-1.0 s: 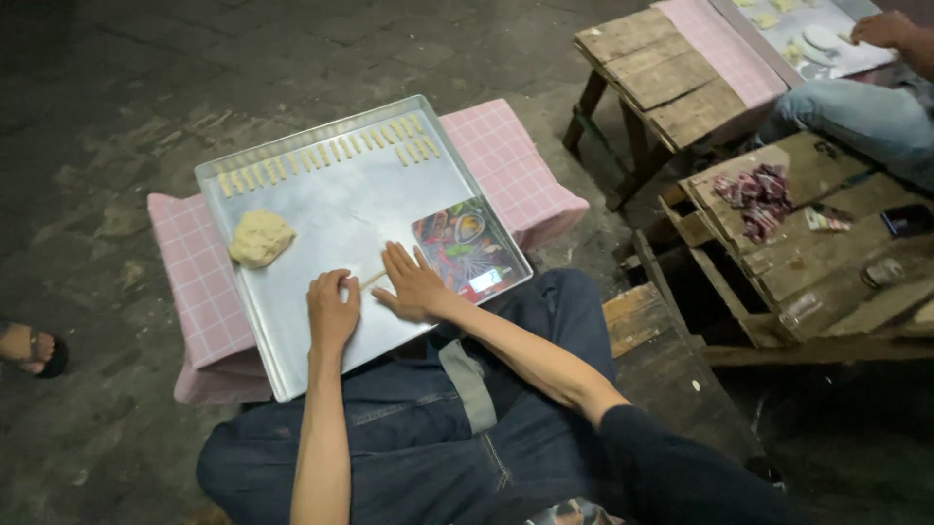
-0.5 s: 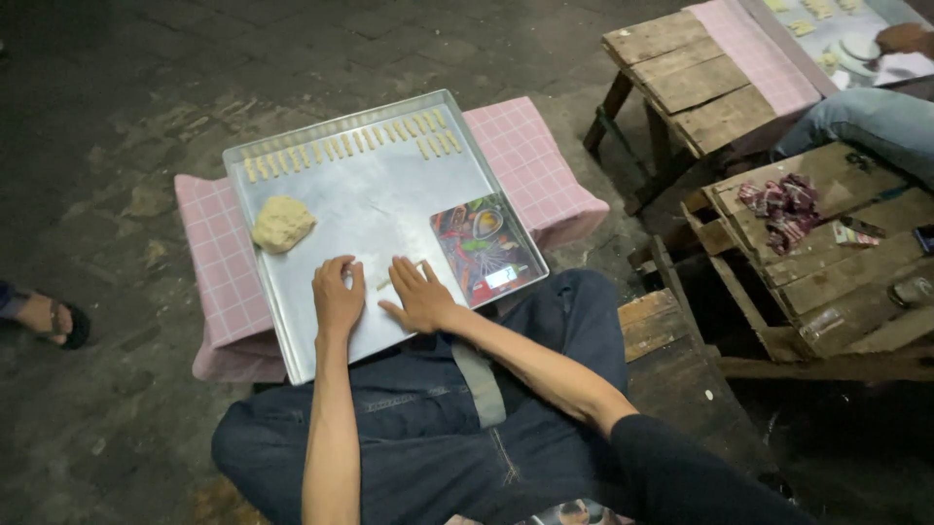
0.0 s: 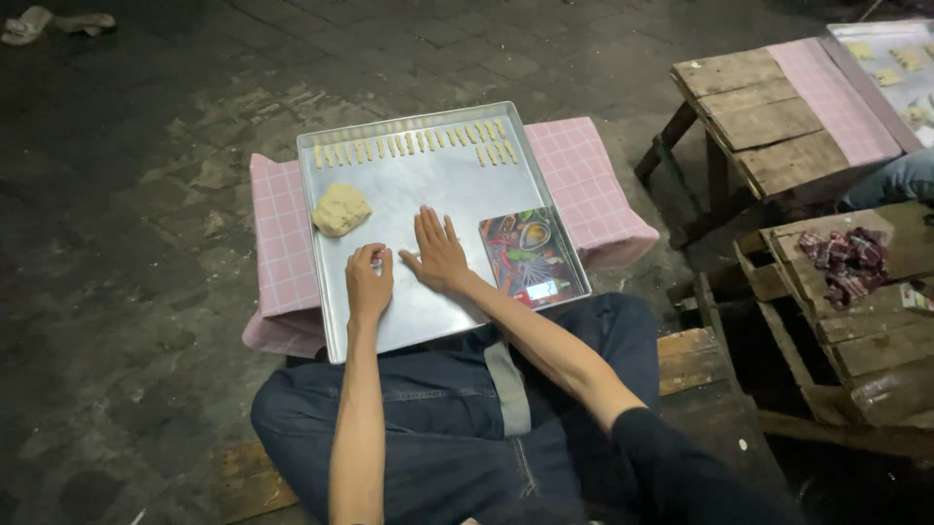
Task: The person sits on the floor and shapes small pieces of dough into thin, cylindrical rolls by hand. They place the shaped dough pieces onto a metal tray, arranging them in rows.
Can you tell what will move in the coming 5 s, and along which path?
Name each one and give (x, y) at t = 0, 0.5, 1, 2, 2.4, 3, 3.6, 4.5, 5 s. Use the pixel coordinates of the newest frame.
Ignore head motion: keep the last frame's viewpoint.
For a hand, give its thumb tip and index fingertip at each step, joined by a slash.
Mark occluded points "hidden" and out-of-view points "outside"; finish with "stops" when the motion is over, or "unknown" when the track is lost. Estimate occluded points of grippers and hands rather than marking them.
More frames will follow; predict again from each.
thin rolled dough strip: (435, 255) (446, 276) (433, 243) (427, 254) (427, 254) (431, 281) (411, 250) (420, 259) (425, 260)
right hand: (396, 249)/(416, 218) (416, 310)/(432, 278) (385, 245)/(406, 211) (387, 276)/(400, 239) (387, 280)/(397, 238) (431, 304)/(422, 281) (372, 272)/(367, 235) (424, 283)/(426, 248) (405, 294)/(397, 256)

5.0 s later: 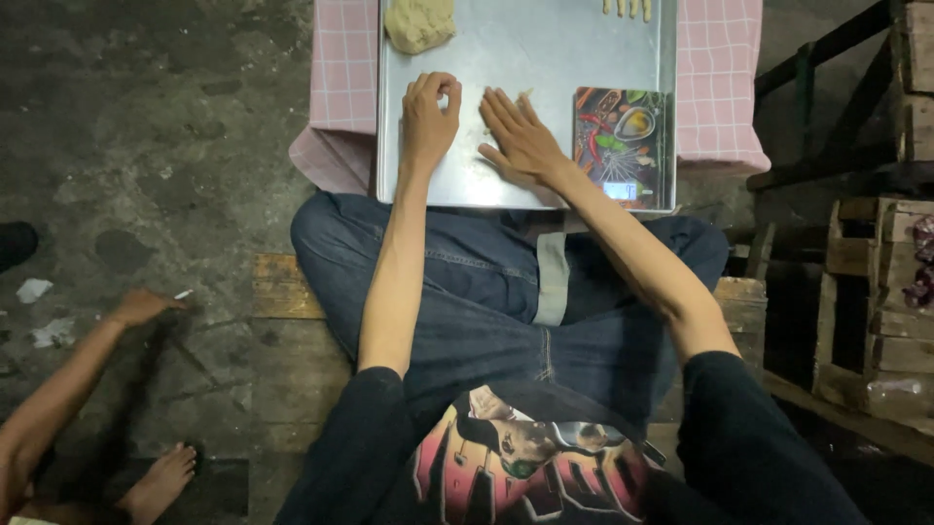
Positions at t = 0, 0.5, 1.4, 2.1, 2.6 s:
left hand: (456, 86)/(457, 89) (458, 86)/(458, 90) (462, 84)/(460, 85) (464, 87)/(462, 93) (468, 101)/(466, 102)
right hand: (478, 148)/(479, 99) (476, 150)/(485, 106) (504, 142)/(509, 120) (475, 119)/(507, 88) (479, 129)/(507, 93)

